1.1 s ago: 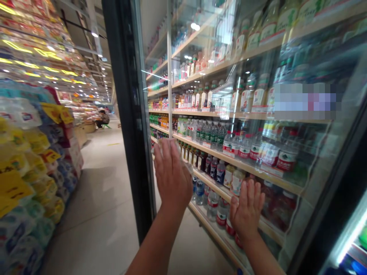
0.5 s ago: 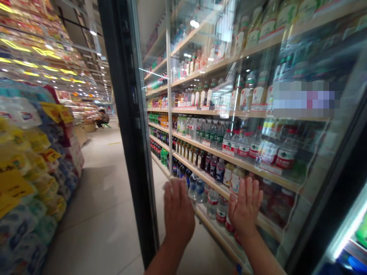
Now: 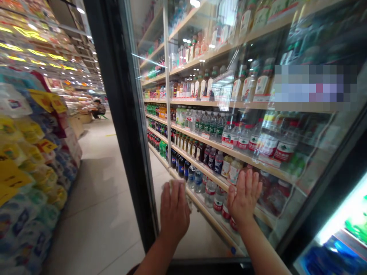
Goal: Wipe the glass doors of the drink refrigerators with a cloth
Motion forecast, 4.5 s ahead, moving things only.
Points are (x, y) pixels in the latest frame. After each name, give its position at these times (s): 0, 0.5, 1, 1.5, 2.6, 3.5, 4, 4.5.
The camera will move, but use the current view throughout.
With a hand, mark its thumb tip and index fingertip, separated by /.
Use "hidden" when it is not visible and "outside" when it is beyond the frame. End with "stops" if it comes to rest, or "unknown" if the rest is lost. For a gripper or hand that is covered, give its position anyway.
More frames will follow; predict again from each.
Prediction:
small patterned beige cloth: (177, 189) (205, 179) (252, 179) (248, 164) (248, 154) (283, 166) (267, 147) (229, 151)
left hand: (183, 201)/(182, 188) (218, 209)/(211, 176) (196, 191)/(196, 179) (196, 185)/(191, 172) (197, 186)/(192, 173) (198, 187)/(193, 174) (199, 188)/(194, 175) (198, 193)/(193, 177)
right hand: (231, 186)/(243, 174) (225, 203)/(234, 189) (247, 196)/(251, 182) (240, 178)/(243, 164) (240, 170)/(242, 152) (264, 173)/(286, 160) (255, 161)/(272, 141) (229, 168)/(224, 154)

